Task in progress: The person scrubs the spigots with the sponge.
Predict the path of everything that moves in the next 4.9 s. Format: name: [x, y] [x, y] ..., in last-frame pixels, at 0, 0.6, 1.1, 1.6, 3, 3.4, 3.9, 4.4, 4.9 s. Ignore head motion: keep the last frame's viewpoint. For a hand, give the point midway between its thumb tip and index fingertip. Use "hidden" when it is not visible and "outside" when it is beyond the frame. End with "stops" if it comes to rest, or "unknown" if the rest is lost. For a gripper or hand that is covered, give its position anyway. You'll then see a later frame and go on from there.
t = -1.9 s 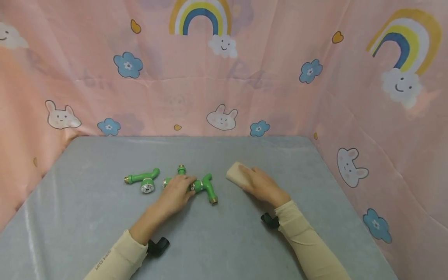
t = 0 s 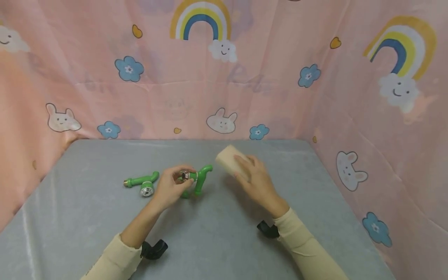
beige sponge: [232, 161] [219, 172] [231, 166] [220, 172] [230, 168] [218, 174] [225, 173] [215, 175] [227, 166]
right hand: [239, 165] [226, 176] [238, 169] [228, 175] [237, 170] [227, 176] [232, 174] [224, 177] [233, 170]

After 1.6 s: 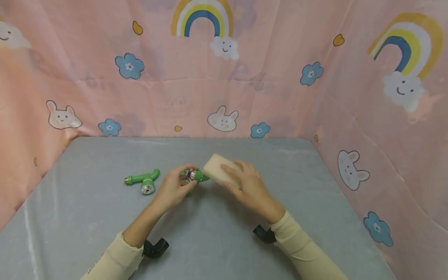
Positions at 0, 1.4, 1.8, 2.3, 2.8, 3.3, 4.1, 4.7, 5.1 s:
beige sponge: [221, 170] [231, 166] [219, 173] [226, 172] [216, 174] [228, 165] [221, 164] [232, 160] [223, 165]
left hand: [205, 176] [203, 172] [205, 172] [201, 167] [202, 171] [199, 169] [198, 166] [201, 168] [204, 172]
right hand: [229, 174] [238, 169] [227, 175] [233, 173] [225, 176] [234, 169] [230, 169] [238, 165] [230, 170]

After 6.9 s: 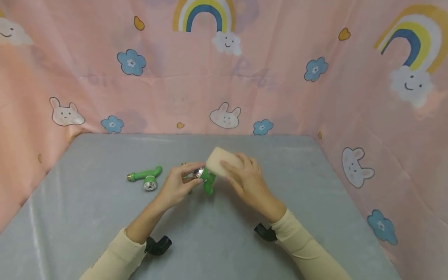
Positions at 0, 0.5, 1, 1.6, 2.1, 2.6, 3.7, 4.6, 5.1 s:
beige sponge: [223, 163] [232, 159] [225, 163] [242, 157] [220, 162] [239, 153] [231, 162] stops
right hand: [230, 169] [238, 164] [233, 166] [247, 159] [231, 166] [245, 158] [239, 168] stops

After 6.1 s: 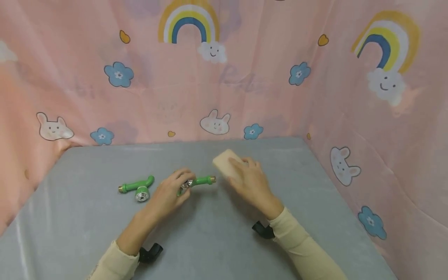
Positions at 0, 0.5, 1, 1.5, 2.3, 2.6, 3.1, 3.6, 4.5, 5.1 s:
beige sponge: [230, 166] [213, 176] [217, 174] [218, 171] [212, 176] [214, 180] [228, 171] [210, 174] [212, 176] [224, 167]
green spigot with chrome knob: [197, 182] [196, 183] [193, 179] [193, 177] [192, 178] [192, 177] [193, 173] [189, 176] [194, 178] [198, 173]
left hand: [201, 183] [204, 183] [199, 181] [196, 179] [201, 179] [201, 179] [195, 172] [198, 177] [200, 180] [197, 171]
right hand: [234, 169] [222, 177] [225, 175] [226, 171] [218, 178] [220, 181] [233, 171] [218, 175] [220, 174] [230, 167]

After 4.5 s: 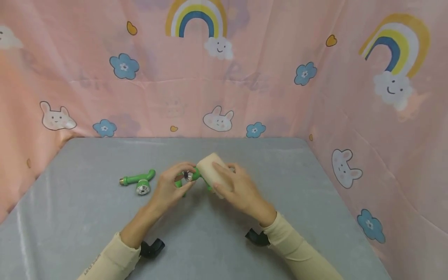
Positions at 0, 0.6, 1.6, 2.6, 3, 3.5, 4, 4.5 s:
beige sponge: [214, 173] [226, 164] [221, 160] [226, 163] [218, 165] [221, 168] [228, 164] [219, 166]
green spigot with chrome knob: [195, 174] [200, 170] [206, 174] [199, 172] [202, 178] [201, 182] [200, 179] [196, 175]
left hand: [202, 176] [199, 168] [202, 175] [197, 174] [202, 175] [204, 178] [203, 172] [200, 168]
right hand: [222, 172] [232, 165] [227, 165] [232, 165] [226, 168] [228, 170] [234, 166] [228, 169]

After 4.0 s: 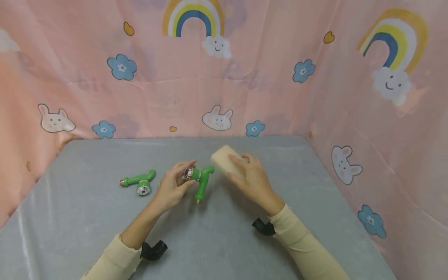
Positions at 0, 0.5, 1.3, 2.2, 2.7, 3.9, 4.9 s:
beige sponge: [228, 163] [220, 165] [214, 166] [217, 165] [219, 160] [213, 167] [229, 160]
green spigot with chrome knob: [201, 178] [197, 175] [196, 177] [196, 179] [194, 177] [192, 181] [203, 202]
left hand: [203, 171] [200, 167] [202, 167] [204, 179] [201, 177] [197, 169] [209, 186]
right hand: [234, 165] [228, 168] [221, 170] [226, 167] [228, 165] [223, 171] [236, 162]

